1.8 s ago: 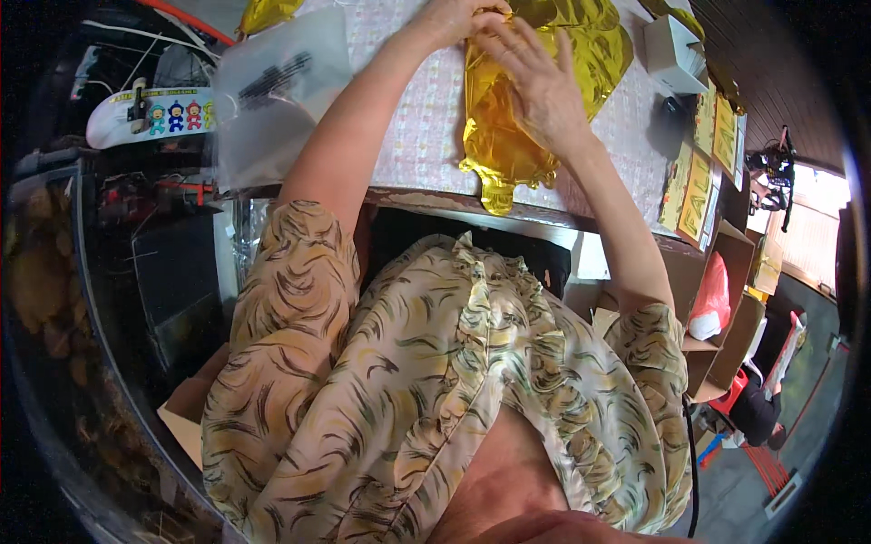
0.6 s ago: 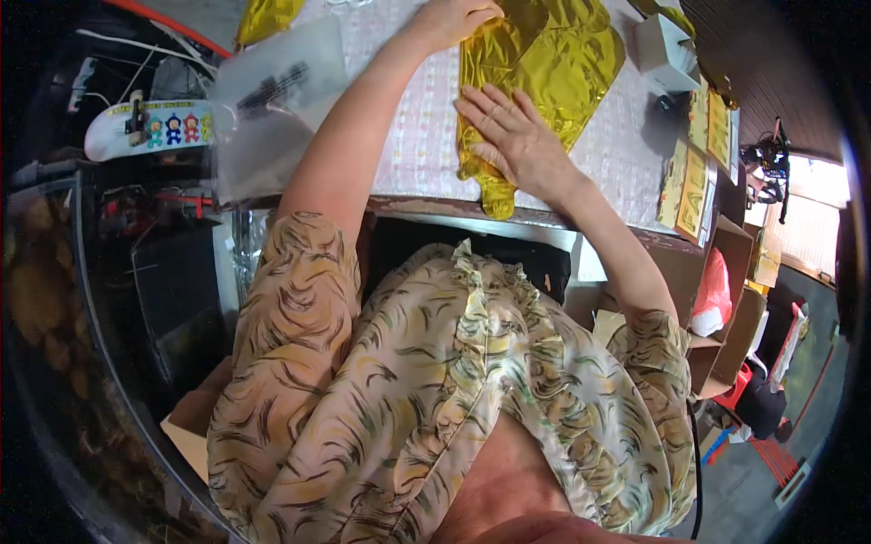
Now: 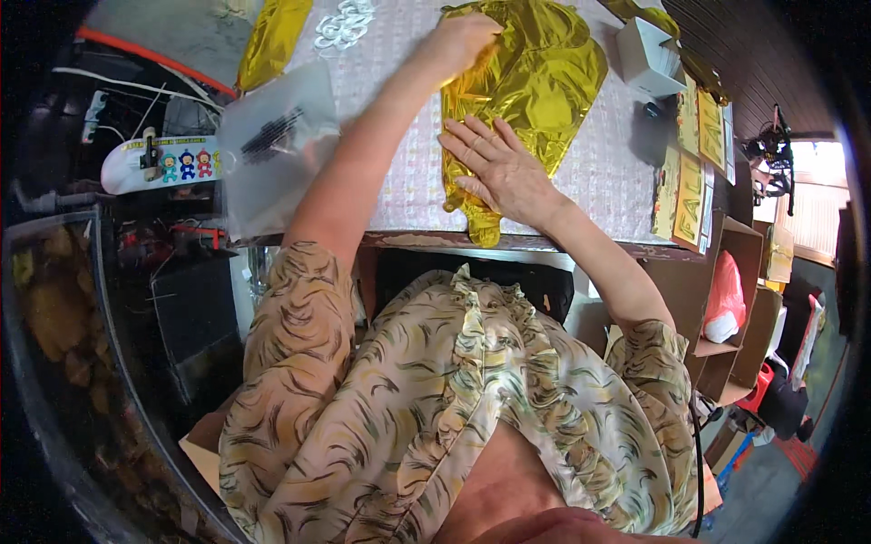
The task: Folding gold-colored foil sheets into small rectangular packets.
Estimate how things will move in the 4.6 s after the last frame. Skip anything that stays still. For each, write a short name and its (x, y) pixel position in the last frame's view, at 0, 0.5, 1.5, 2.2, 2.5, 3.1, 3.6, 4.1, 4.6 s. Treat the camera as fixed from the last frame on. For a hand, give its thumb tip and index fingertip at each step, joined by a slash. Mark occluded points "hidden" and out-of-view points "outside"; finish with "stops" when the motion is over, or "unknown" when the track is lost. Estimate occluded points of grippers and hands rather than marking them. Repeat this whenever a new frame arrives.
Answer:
gold foil balloon sheet: (512, 101) (517, 104) (510, 116) (508, 119) (507, 118) (502, 112) (500, 118) (507, 122) (517, 116)
left hand: (494, 37)/(497, 26) (507, 56)/(506, 36) (515, 66)/(519, 44) (518, 64)/(508, 36) (516, 68)/(504, 37) outside (514, 43)/(517, 28) (515, 40)/(516, 22) (523, 41)/(521, 23)
right hand: (460, 181)/(445, 135) (460, 176)/(449, 130) outside (544, 73)/(527, 45) (541, 69)/(524, 42) (537, 71)/(523, 48) (534, 72)/(518, 45) (584, 78)/(608, 82) (593, 77)/(604, 80)

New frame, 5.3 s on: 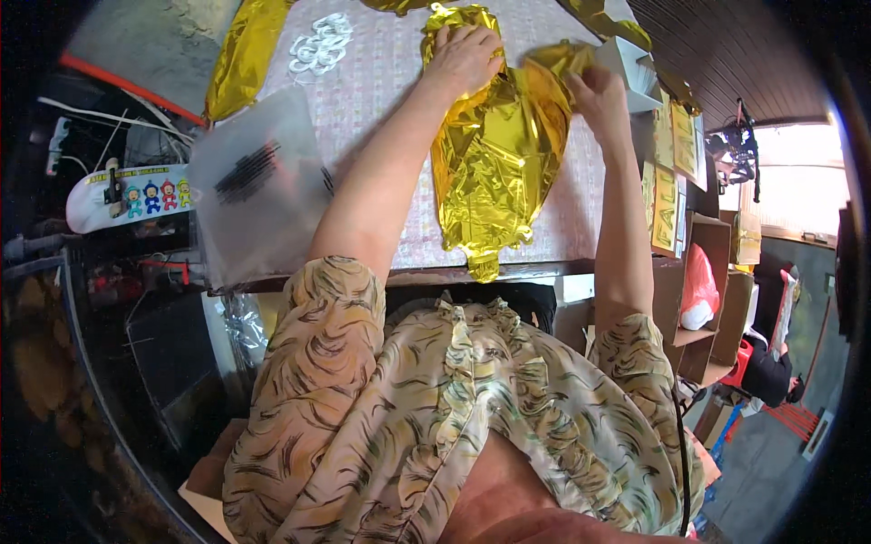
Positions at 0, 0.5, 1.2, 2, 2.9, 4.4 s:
gold foil balloon sheet: (495, 136) (484, 142) (463, 141) (453, 130) (462, 148) (453, 136)
left hand: (500, 62)/(499, 42) (491, 61)/(493, 49) (482, 51)/(482, 32) outside (500, 67)/(493, 56) (499, 71)/(484, 53)
right hand: (565, 70)/(568, 74) (540, 111)/(542, 84) (462, 117)/(488, 82) (449, 118)/(477, 82) (485, 207)/(508, 158) (430, 148)/(458, 100)

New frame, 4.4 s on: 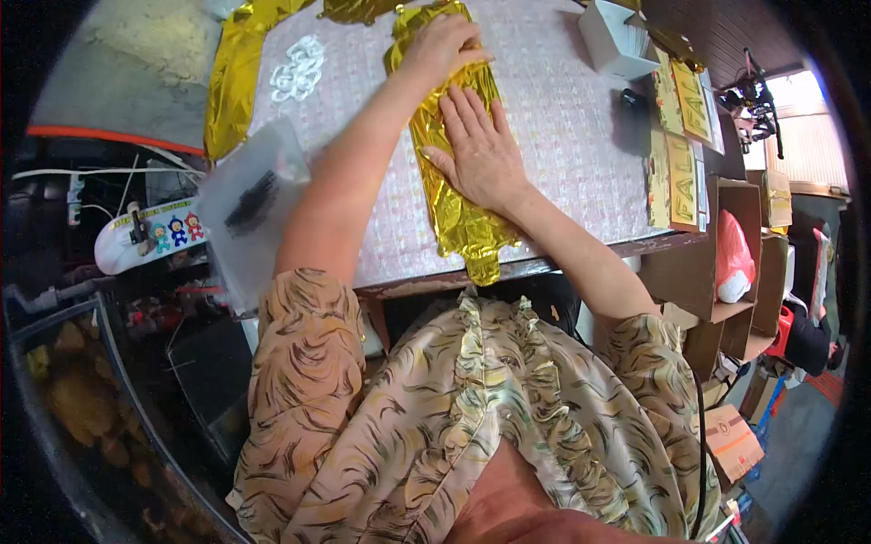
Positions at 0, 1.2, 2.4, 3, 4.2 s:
left hand: (490, 59)/(472, 43) (399, 44)/(384, 36) (419, 21)/(425, 20) (409, 35)/(418, 24) (478, 64)/(478, 57)
right hand: (427, 150)/(450, 96) (432, 144)/(452, 92) (431, 139)/(462, 79) (438, 137)/(445, 88) (451, 226)/(419, 197)

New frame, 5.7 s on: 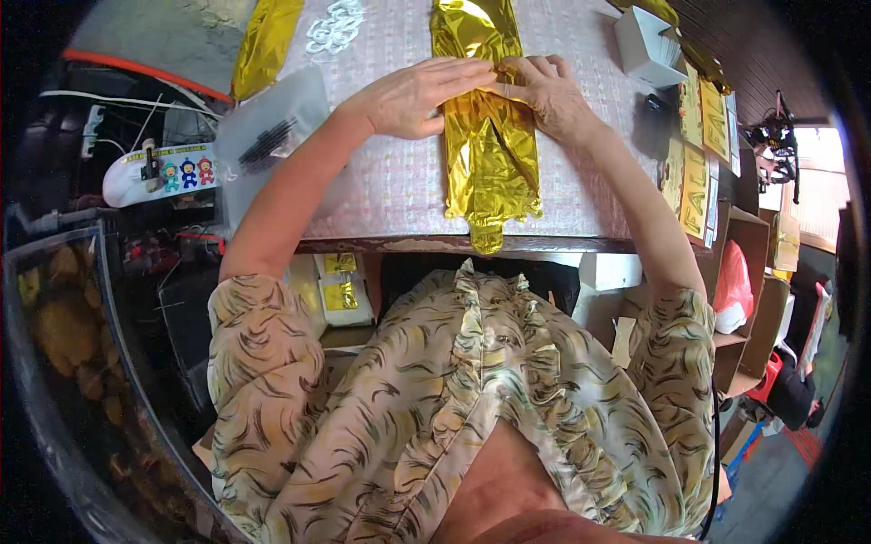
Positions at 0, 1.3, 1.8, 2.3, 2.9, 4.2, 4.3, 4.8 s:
gold foil balloon sheet: (487, 112) (482, 40) (469, 37) (470, 34) (470, 37) (471, 42) (463, 46) (461, 47)
left hand: (442, 106)/(494, 80) (459, 56)/(454, 62) (437, 74)/(425, 76) (436, 73)/(424, 76) (442, 78)/(424, 84) outside outside (505, 3)/(493, 2)
right hand: (527, 114)/(488, 85) (519, 76)/(520, 74) (510, 70)/(520, 65) (515, 72)/(524, 74) (511, 48)/(521, 55) (514, 46)/(542, 26) (509, 46)/(535, 26) (508, 48)/(532, 28)

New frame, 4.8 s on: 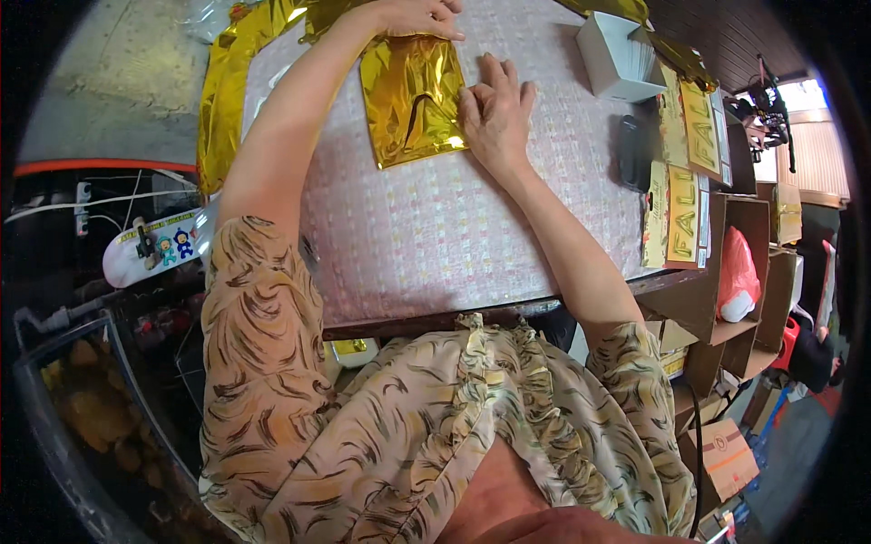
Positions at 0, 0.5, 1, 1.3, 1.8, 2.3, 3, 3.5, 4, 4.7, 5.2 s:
gold foil balloon sheet: (414, 98) (420, 98) (419, 96) (417, 97) (411, 99) (413, 98) (413, 90) (417, 91) (416, 89) (425, 87) (432, 86)
left hand: (453, 36)/(441, 35) (461, 40)/(448, 36) (458, 28)/(447, 32) (462, 29)/(457, 25) (457, 34)/(448, 23) (454, 19)/outside (412, 146)/(391, 88) (405, 152)/(397, 97) (406, 160)/(397, 95) (419, 142)/(408, 89) unknown
right hand: (462, 92)/(484, 62) (455, 101)/(476, 72) (466, 98)/(476, 94) (465, 99)/(474, 95) (451, 106)/(464, 64) (428, 126)/(453, 80) (431, 123)/(454, 77) (435, 119)/(456, 75) (433, 118)/(455, 74) (469, 48)/(481, 40) (450, 52)/(468, 56)

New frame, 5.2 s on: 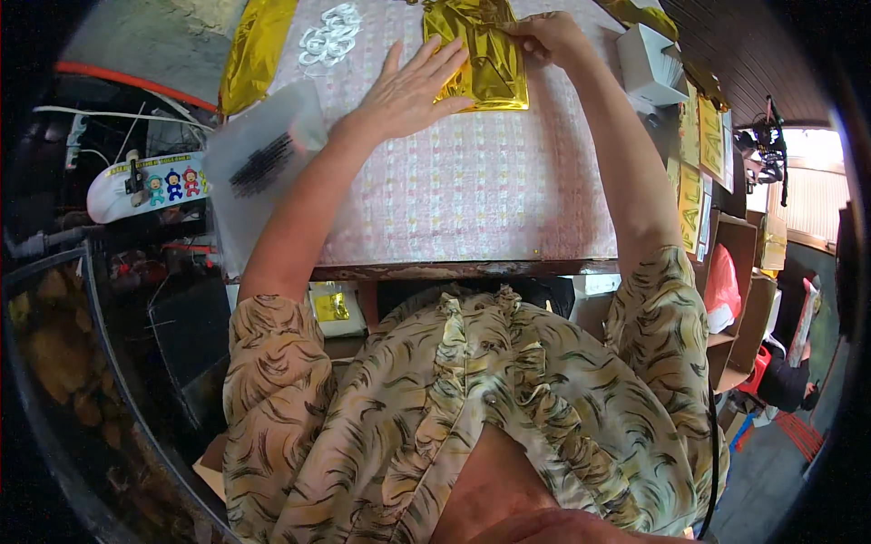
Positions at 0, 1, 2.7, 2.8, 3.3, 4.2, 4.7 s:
gold foil balloon sheet: (478, 54) (468, 50) (474, 135) (477, 156) (484, 146) (473, 159) (477, 161)
right hand: (501, 27)/(517, 35) (462, 65)/(489, 30) (532, 162)/(521, 151) (532, 180)/(518, 174) (565, 164)/(547, 131) unknown

